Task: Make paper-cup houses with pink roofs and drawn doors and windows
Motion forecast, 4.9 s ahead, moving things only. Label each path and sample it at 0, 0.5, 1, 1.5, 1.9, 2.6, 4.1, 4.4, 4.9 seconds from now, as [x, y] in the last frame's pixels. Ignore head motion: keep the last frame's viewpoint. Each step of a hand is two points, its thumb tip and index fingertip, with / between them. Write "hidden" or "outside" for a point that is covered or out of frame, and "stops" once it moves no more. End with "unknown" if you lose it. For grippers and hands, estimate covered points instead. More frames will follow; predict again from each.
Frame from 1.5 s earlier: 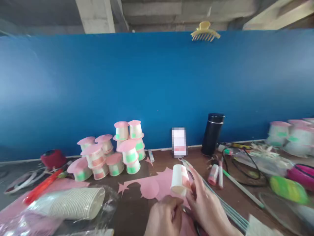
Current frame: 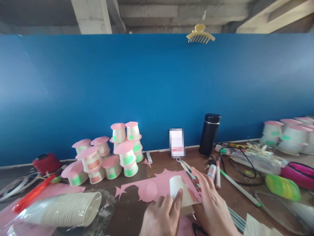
white paper cup: [182, 194] [188, 201] [188, 197] [173, 210] [176, 212] [184, 189] stops
pink paper circle: [148, 191] [148, 191] [148, 191] [148, 191] [148, 191] [152, 190] [186, 199] [182, 193] [162, 174]
left hand: [171, 205]/[180, 189] [173, 207]/[186, 196] [144, 188]/[150, 176] [147, 202]/[151, 178] [146, 203]/[154, 181] [143, 198]/[152, 179] [174, 196]/[171, 199] [168, 191]/[167, 193] [150, 177]/[147, 177]
right hand: [196, 191]/[192, 169] [193, 186]/[184, 178] [184, 196]/[192, 167] [176, 225]/[174, 179] [175, 222]/[177, 179] [179, 193]/[188, 166] [201, 181]/[196, 170] [234, 167]/[232, 166] [227, 170]/[222, 169]

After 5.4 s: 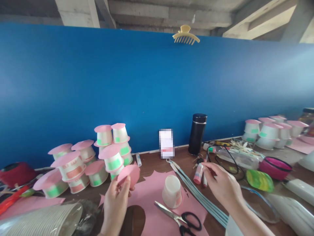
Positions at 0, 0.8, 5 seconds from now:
pink paper circle: [129, 176] [144, 190] [143, 190]
pink glue stick: [199, 173] [199, 173] [206, 177]
left hand: [130, 177]/[128, 178] [140, 188]/[141, 185] [173, 198]/[160, 172]
right hand: [206, 168]/[202, 165] [216, 163]/[213, 158] [195, 177]/[196, 167]

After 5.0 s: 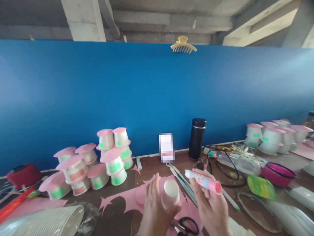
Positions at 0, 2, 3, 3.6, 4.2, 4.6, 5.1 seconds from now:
white paper cup: [170, 194] [160, 229] [162, 229] stops
pink glue stick: [204, 181] [175, 199] [172, 199] [173, 195] [173, 200] [177, 193] [166, 220]
left hand: [171, 202]/[158, 176] outside/[159, 215] outside/[160, 218] outside/[160, 213] outside/[160, 216] outside/[159, 210] outside/[161, 216]
right hand: [192, 181]/[194, 171] [166, 217]/[166, 208] [167, 211]/[166, 203] [171, 206]/[170, 192] [167, 211]/[164, 192] [171, 206]/[168, 192] [168, 219]/[155, 206]

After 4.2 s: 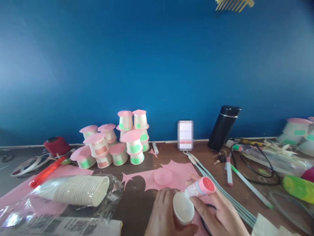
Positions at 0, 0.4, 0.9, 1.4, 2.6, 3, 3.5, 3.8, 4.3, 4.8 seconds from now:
pink glue stick: [200, 188] [205, 182] [196, 205] [197, 201] [194, 196] [185, 195] [194, 188] [195, 188] [186, 185] [194, 184]
left hand: [185, 226]/[183, 200] [182, 223]/[181, 194] [182, 223]/[183, 200] [186, 225]/[184, 199] [188, 229]/[185, 199] [185, 224]/[185, 199] [189, 229]/[184, 200] [189, 228]/[185, 201] [186, 222]/[186, 199] [189, 228]/[186, 203]
right hand: [194, 197]/[189, 179] [198, 193]/[193, 179] [196, 205]/[183, 190] [196, 202]/[185, 187] [195, 228]/[183, 195] [184, 207]/[180, 188] [192, 200]/[191, 180] [192, 202]/[189, 183] [187, 198]/[184, 179] [193, 196]/[190, 180]

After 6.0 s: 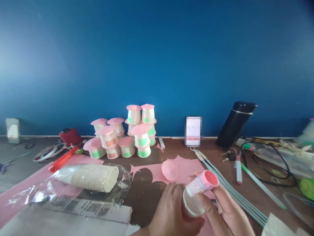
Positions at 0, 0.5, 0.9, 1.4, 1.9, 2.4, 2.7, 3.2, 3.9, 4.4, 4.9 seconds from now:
white paper cup: [193, 205] [191, 205] [191, 206] [191, 208] [193, 203] [192, 205] [192, 207] [196, 207] [197, 210] [196, 209] [199, 214]
pink glue stick: [202, 184] [200, 190] [199, 194] [199, 195] [205, 184] [197, 184] [193, 182] [201, 180] [194, 176] stops
left hand: [197, 219]/[193, 193] [196, 219]/[193, 192] [197, 218]/[195, 190] [193, 219]/[193, 195] [197, 223]/[193, 195] [196, 220]/[193, 196] [197, 220]/[196, 195] [201, 225]/[196, 195] [201, 224]/[195, 195] [199, 221]/[194, 198] [193, 225]/[197, 193]
right hand: [199, 195]/[195, 179] [196, 197]/[191, 179] [196, 200]/[189, 180] [195, 201]/[187, 185] [201, 196]/[195, 176] [197, 196]/[192, 179] [193, 193]/[191, 174] [198, 189]/[196, 175] [191, 180]/[191, 175] [193, 179]/[194, 174] [192, 183]/[195, 176]

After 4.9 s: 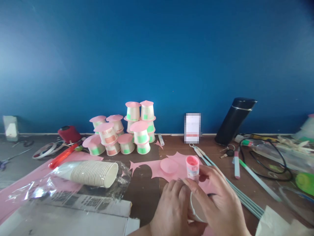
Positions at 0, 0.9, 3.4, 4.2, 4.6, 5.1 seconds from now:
white paper cup: [197, 208] [189, 194] [188, 190] [192, 195] stops
pink glue stick: [193, 170] [217, 186] hidden [220, 179] [209, 182] [211, 181]
left hand: [192, 218]/[196, 187] [194, 207]/[189, 191] [188, 203]/[186, 188] [193, 206]/[189, 190] [192, 207]/[188, 192] [193, 210]/[189, 189]
right hand: [191, 178]/[194, 171] [206, 189]/[200, 185] unknown

